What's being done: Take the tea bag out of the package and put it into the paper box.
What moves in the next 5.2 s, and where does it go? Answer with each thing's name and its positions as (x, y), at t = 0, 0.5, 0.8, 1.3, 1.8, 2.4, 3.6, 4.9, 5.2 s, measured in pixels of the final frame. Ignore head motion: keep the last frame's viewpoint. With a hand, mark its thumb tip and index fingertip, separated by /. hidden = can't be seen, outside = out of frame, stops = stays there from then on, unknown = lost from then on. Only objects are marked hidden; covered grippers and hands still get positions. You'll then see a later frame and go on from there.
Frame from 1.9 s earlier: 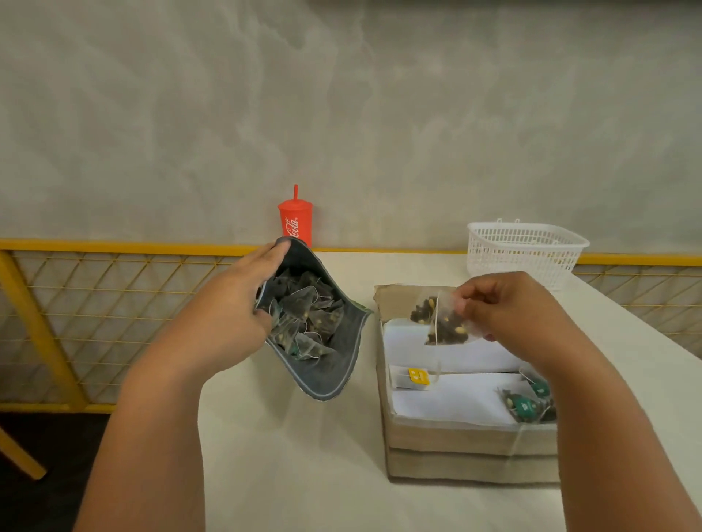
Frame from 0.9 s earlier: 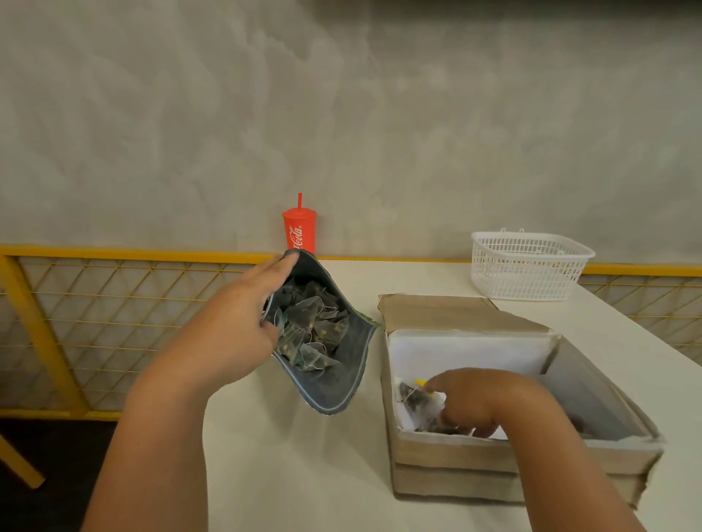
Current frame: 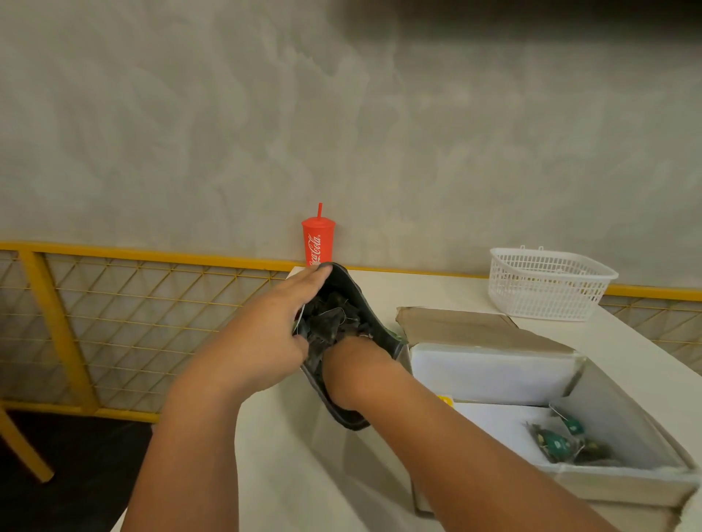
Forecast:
mesh tea bag with green tag: hidden hidden hidden (372, 335) (500, 328) (507, 419) stops
left hand: (298, 331)/(334, 254) (299, 330)/(337, 254) (299, 330)/(337, 254) (299, 329)/(332, 255) (298, 329)/(331, 253) (304, 332)/(334, 257) (306, 334)/(348, 260) (309, 337)/(346, 262) (313, 334)/(350, 258)
right hand: (338, 380)/(335, 362) (333, 354)/(332, 337) (330, 352)/(326, 340) (380, 320)/(384, 335) (508, 315)/(505, 325) (530, 386)/(531, 388) (315, 352)/(329, 295) (378, 353)/(364, 357) (381, 352)/(372, 336)

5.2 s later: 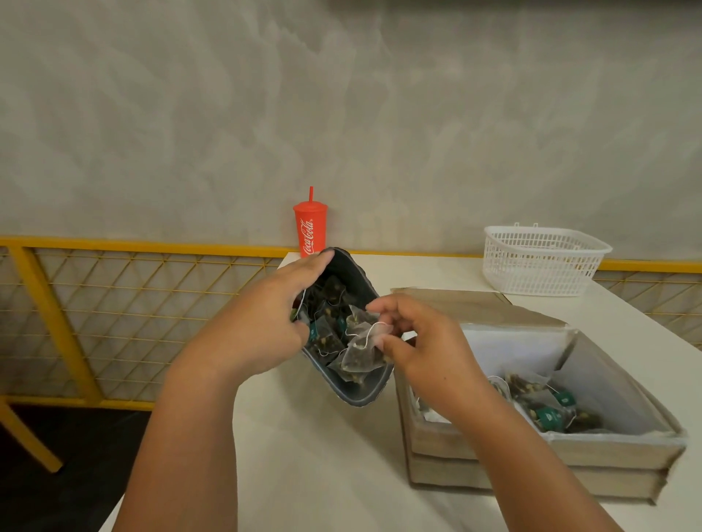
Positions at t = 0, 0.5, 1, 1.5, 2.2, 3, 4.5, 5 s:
open foil tea pouch: (342, 327) (343, 327) (350, 328) (348, 329) (336, 324) (337, 324) (377, 314) (370, 317)
pyramid mesh tea bag: (363, 344) (424, 304) (491, 334) (458, 389) stops
mesh tea bag with green tag: hidden hidden hidden hidden hidden (326, 344) (549, 414) (533, 417)
left hand: (302, 316)/(337, 238) (298, 316)/(335, 240) (302, 316)/(340, 242) (301, 319)/(335, 243) (299, 319)/(334, 244) (298, 320)/(333, 242) (341, 311)/(357, 226) (330, 309)/(360, 235)
right hand: (371, 332)/(360, 315) (426, 293)/(434, 302) (493, 320)/(497, 330) (469, 348)/(464, 337) (330, 341)/(311, 323) (333, 341)/(303, 317) (553, 402)/(537, 396) (488, 361)/(472, 337)

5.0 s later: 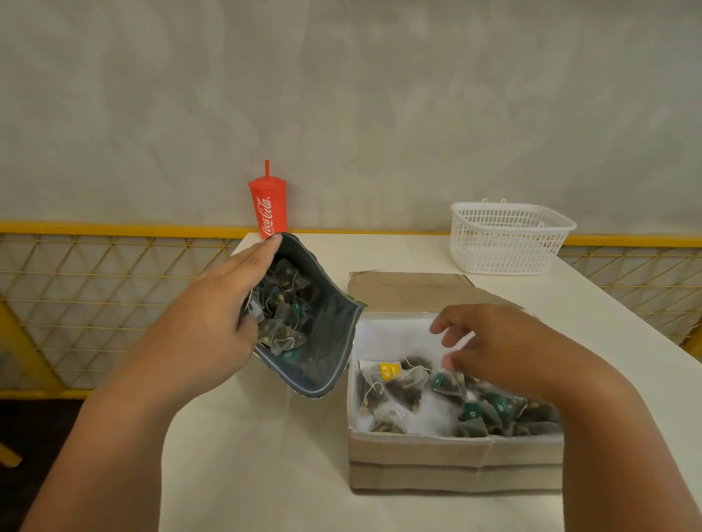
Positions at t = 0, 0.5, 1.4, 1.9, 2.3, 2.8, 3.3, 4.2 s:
open foil tea pouch: (302, 316) (280, 316) (273, 318) (268, 320) (279, 321) (284, 320) (290, 322) (291, 322)
bunch of green-tagged tea bags: hidden hidden hidden (259, 330) (362, 279) (451, 350) (437, 406) (437, 405)
left hand: (259, 307)/(283, 222) (238, 309)/(273, 230) (219, 309)/(254, 224) (225, 313)/(260, 223) (233, 312)/(264, 223) (241, 307)/(267, 224) (242, 309)/(275, 228) (240, 310)/(273, 231)
right hand: (434, 356)/(419, 331) (277, 334)/(262, 323) (261, 321)/(260, 314) (287, 312)/(262, 317) (376, 267)/(373, 270) (452, 326)/(451, 340) (451, 401)/(463, 400) (395, 366)/(383, 340)

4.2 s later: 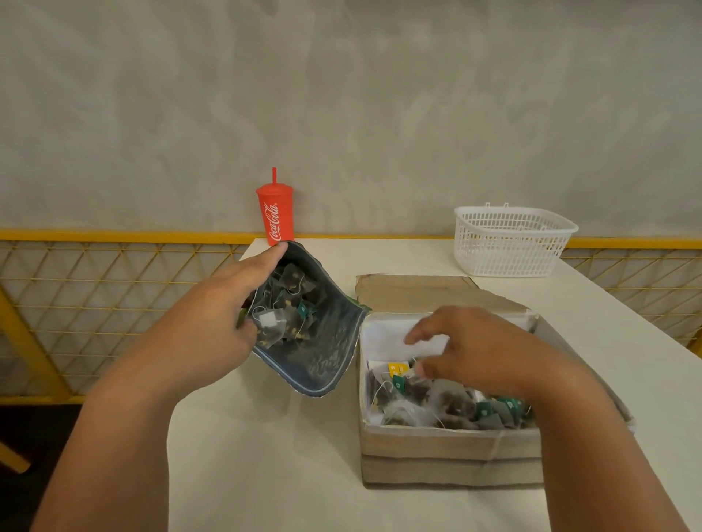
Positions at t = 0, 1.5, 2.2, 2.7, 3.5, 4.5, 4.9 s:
open foil tea pouch: (306, 320) (295, 317) (288, 318) (299, 318) (302, 317) (294, 316) (290, 315)
pyramid mesh tea bag: hidden hidden (326, 310) (418, 353) (408, 401) stops
left hand: (256, 310)/(290, 233) (245, 309)/(281, 229) (246, 308)/(275, 226) (257, 309)/(280, 227) (256, 307)/(280, 226) (241, 305)/(278, 229) (231, 305)/(272, 228)
right hand: (406, 363)/(393, 339) (271, 325)/(270, 315) (334, 300)/(334, 321) (417, 336)/(418, 342) (431, 362)/(388, 361) (277, 331)/(254, 311) (272, 323)/(250, 286)

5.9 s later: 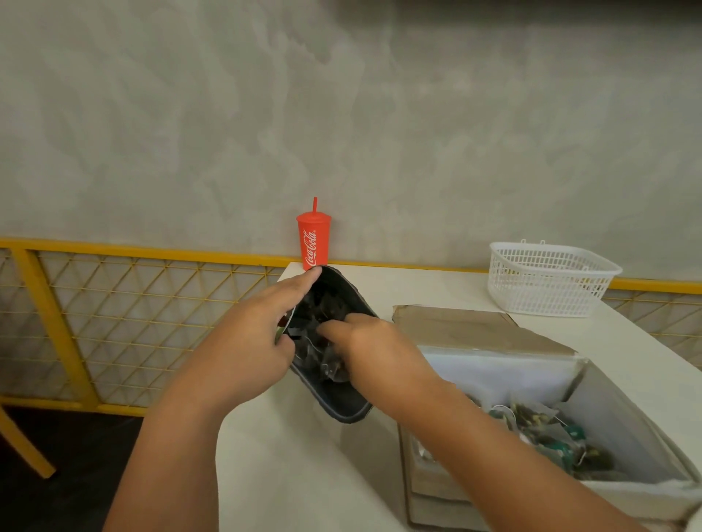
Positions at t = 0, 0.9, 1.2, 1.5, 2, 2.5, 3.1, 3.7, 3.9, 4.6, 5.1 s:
open foil tea pouch: (332, 343) (347, 345) (353, 345) (358, 345) (356, 346) (355, 346) (351, 345) (348, 345) (348, 345) (340, 344) (350, 344)
bunch of mesh tea bags: (332, 360) (426, 335) (516, 301) (515, 329) (453, 406) (463, 363) (439, 404) stops
mesh tea bag with green tag: hidden hidden hidden hidden hidden hidden hidden hidden hidden (346, 350) (501, 320)
left hand: (286, 328)/(326, 257) (301, 330)/(337, 261) (305, 331)/(343, 259) (311, 332)/(350, 262) (309, 331)/(346, 260) (308, 331)/(346, 261) (306, 331)/(342, 262) (300, 330)/(340, 260) (300, 331)/(342, 261) (295, 329)/(335, 257) (302, 329)/(339, 259)
right hand: (339, 355)/(308, 315) (423, 315)/(438, 321) (513, 284)/(532, 288) (518, 312)/(523, 313) (459, 376)/(430, 350) (469, 340)/(464, 354) (419, 343)/(402, 326) (320, 357)/(311, 334) (324, 351)/(321, 344) (353, 327)/(343, 338) (497, 300)/(494, 301)

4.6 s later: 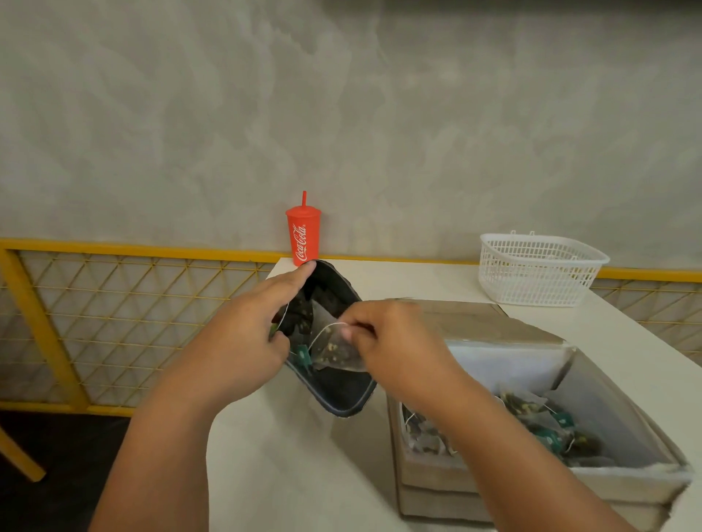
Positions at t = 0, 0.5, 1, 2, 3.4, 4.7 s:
open foil tea pouch: (327, 338) (337, 337) (346, 337) (349, 337) (336, 336) (331, 337)
mesh tea bag with green tag: (333, 343) (489, 309) (530, 343) (500, 385) stops
left hand: (282, 323)/(320, 249) (288, 324)/(324, 251) (298, 324)/(331, 248) (303, 326)/(334, 252) (287, 326)/(325, 256) (291, 322)/(325, 250)
right hand: (341, 320)/(331, 331) (484, 289)/(481, 290) (525, 322)/(526, 331) (550, 374)/(533, 350) (301, 332)/(302, 327) (344, 339)/(335, 347)

